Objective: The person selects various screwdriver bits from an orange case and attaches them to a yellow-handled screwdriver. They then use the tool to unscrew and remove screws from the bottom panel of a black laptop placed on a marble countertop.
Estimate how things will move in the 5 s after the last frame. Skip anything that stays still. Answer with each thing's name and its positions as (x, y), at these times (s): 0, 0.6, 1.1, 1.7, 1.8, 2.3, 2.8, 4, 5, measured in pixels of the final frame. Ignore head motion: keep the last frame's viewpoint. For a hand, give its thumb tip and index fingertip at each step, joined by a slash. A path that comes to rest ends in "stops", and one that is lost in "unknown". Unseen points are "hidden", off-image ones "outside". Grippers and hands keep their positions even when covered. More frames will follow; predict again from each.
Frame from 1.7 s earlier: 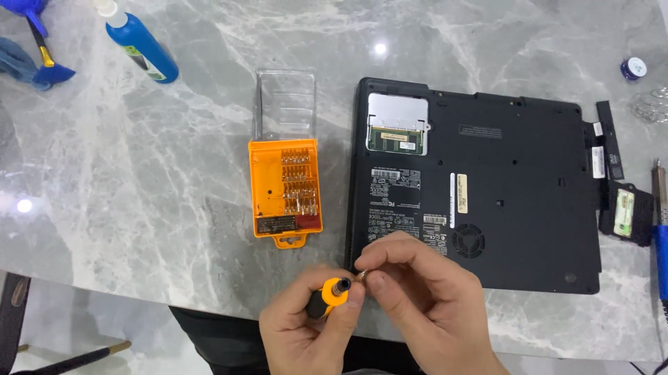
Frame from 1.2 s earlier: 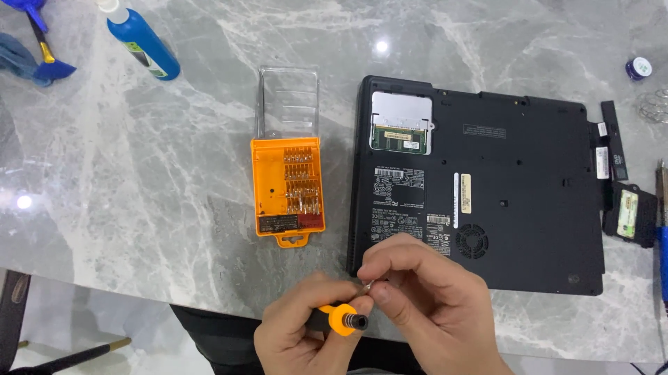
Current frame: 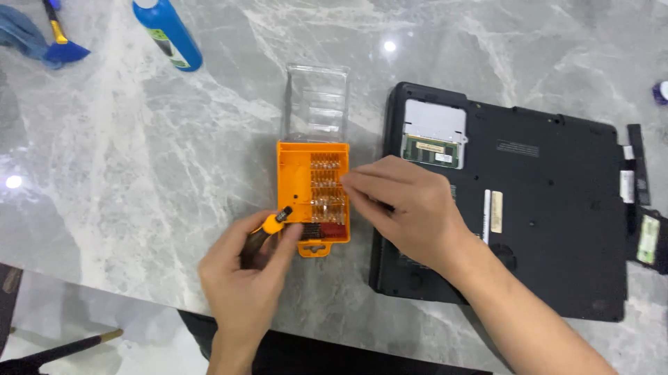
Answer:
yellow and black screwdriver: (265, 231) (275, 223) (277, 223) (277, 224) (276, 224) (274, 224) (274, 223) (380, 304) (491, 323)
small metal screwdriver bit: hidden hidden hidden hidden hidden hidden (310, 202) (422, 292) (492, 288)
left hand: (295, 228)/(282, 213) (301, 224)/(285, 204) (301, 226)/(285, 204) (301, 226)/(288, 208) (301, 226)/(288, 208) (296, 225)/(287, 208) (296, 223)/(287, 209) (385, 311)/(390, 278) (388, 326)/(394, 314)
right hand: (349, 190)/(343, 181) (338, 188)/(334, 178) (337, 192)/(332, 180) (341, 190)/(336, 175) (338, 193)/(335, 175) (347, 205)/(340, 184) (314, 204)/(321, 211) (438, 290)/(420, 285) (495, 329)/(478, 306)

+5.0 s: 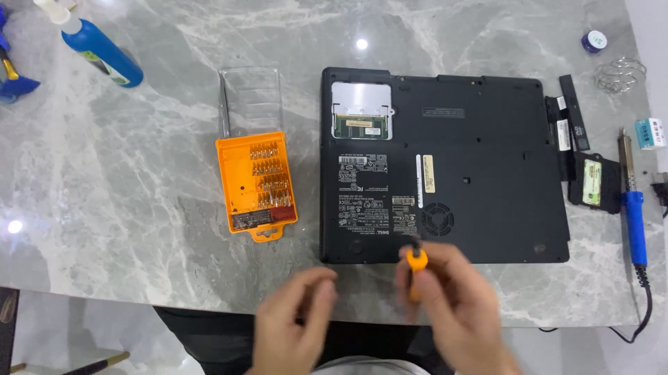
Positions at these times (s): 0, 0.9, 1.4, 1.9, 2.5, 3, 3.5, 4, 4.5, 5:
yellow and black screwdriver: (416, 271) (361, 201) (345, 262) (411, 227) (408, 234) stops
small metal screwdriver bit: (414, 240) (324, 219) (292, 275) (232, 193) (253, 187) (258, 189) (259, 187) hidden hidden hidden
left hand: (328, 289)/(335, 279) (316, 251)/(316, 242) (302, 276)/(306, 262) (221, 204)/(229, 194) (253, 189)/(249, 185) (257, 192)/(256, 184) (257, 190)/(251, 182) (263, 198)/(255, 183) (263, 196)/(262, 188) (261, 184)/(256, 166)
right hand: (419, 275)/(405, 258) (347, 212)/(354, 206) (340, 262)/(341, 260) (406, 220)/(403, 222) (400, 228)/(401, 225) (397, 230)/(400, 225) stops

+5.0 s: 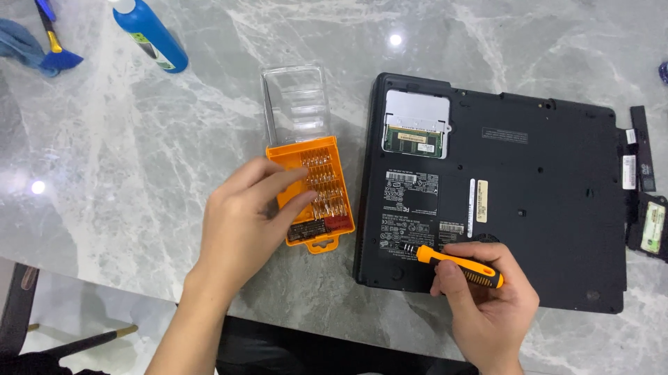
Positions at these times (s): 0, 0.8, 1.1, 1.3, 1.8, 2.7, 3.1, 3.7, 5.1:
yellow and black screwdriver: (455, 265) (444, 250) (341, 273) (259, 243) (249, 201) (256, 208) stops
left hand: (309, 193)/(306, 174) (308, 228)/(309, 224) (349, 278)/(351, 267) (258, 236)/(274, 235) (273, 191)/(271, 179) (277, 195)/(274, 182) stops
right hand: (443, 258)/(449, 252) (443, 264)/(444, 236) (342, 296)/(356, 277) (345, 265)/(340, 262) (339, 193)/(329, 181) (334, 199)/(330, 194) (336, 201)/(330, 193) (335, 205)/(331, 195) (346, 190)/(337, 193)

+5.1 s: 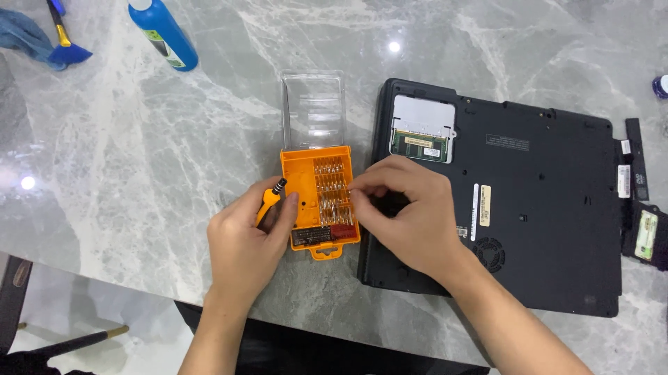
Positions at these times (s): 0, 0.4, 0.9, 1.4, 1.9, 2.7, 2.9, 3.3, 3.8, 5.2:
yellow and black screwdriver: (267, 206) (325, 312) (353, 328) (352, 337) (407, 340) (429, 354) (420, 356) (446, 281) (440, 239) hidden
small metal screwdriver bit: (348, 189) (373, 282) (414, 304) (419, 313) (482, 336) (427, 356) (417, 365) (378, 269) (391, 244) hidden
left hand: (290, 197)/(287, 184) (369, 296)/(370, 284) (413, 311)/(408, 310) (418, 318)/(408, 309) outside/(450, 302) outside/(455, 337) (433, 364)/(447, 329) (377, 289)/(380, 275) (390, 297)/(372, 261) (394, 298)/(375, 262)
right hand: (356, 191)/(347, 194) (378, 279)/(372, 276) (421, 312)/(404, 296) (425, 313)/(422, 308) (511, 331)/(486, 323) (466, 359)/(438, 314) (435, 357)/(406, 321) (459, 296)/(457, 267) (440, 241)/(435, 234) (383, 241)/(397, 233)

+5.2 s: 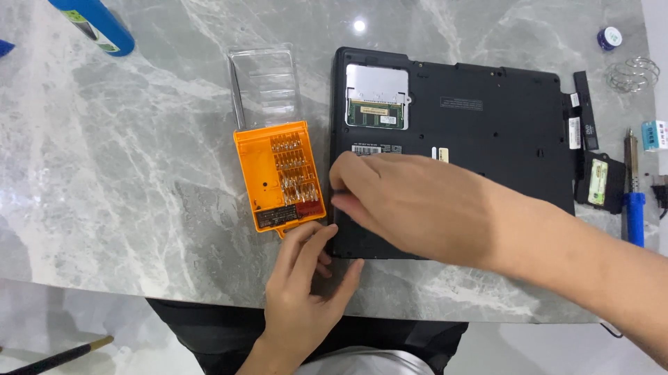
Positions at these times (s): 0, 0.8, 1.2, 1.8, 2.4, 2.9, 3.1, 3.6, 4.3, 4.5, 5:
yellow and black screwdriver: hidden (350, 210) (345, 214) (347, 199) (351, 200) (354, 200) (366, 194) (357, 202) (360, 208) (360, 213) (360, 205)
left hand: (358, 263)/(336, 230) (358, 263)/(337, 230) (336, 226)/(338, 194) (357, 209)/(356, 211) (359, 215)/(362, 221) (363, 217)/(373, 210) (350, 207)/(366, 202) (361, 211)/(375, 209) (352, 210)/(366, 203) (357, 211)/(366, 205) (330, 253)/(335, 241)
right hand: (339, 206)/(354, 198) (361, 223)/(367, 223) (345, 223)/(350, 214) (343, 213)/(356, 205) (362, 203)/(360, 214) (398, 197)/(376, 209) (427, 205)/(334, 225) (430, 190)/(375, 204) (375, 217)/(374, 215) (359, 213)/(386, 217) (358, 225)/(393, 215)

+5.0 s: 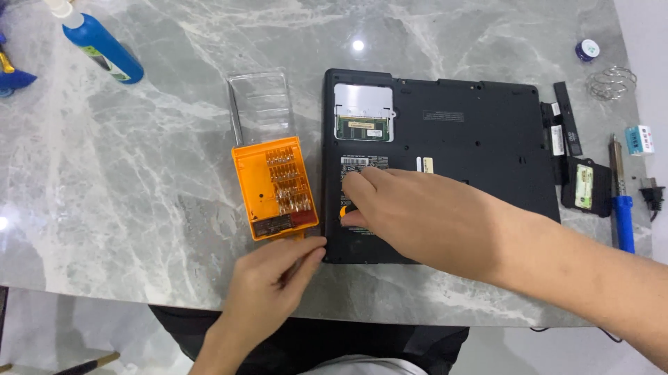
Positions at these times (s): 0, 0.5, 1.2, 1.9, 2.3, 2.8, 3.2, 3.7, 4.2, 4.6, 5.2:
yellow and black screwdriver: (348, 210) hidden hidden (340, 223) (341, 217) (343, 208) (340, 214) (336, 222) (337, 215) (347, 202) (344, 212)
right hand: (346, 229)/(378, 218) (385, 211)/(357, 237) (320, 231)/(348, 209) (383, 212)/(353, 234) (325, 223)/(350, 216) (333, 226)/(365, 215) (326, 223)/(360, 205) (375, 211)/(350, 228) (317, 245)/(332, 204) (340, 217)/(350, 212) (341, 222)/(342, 220)

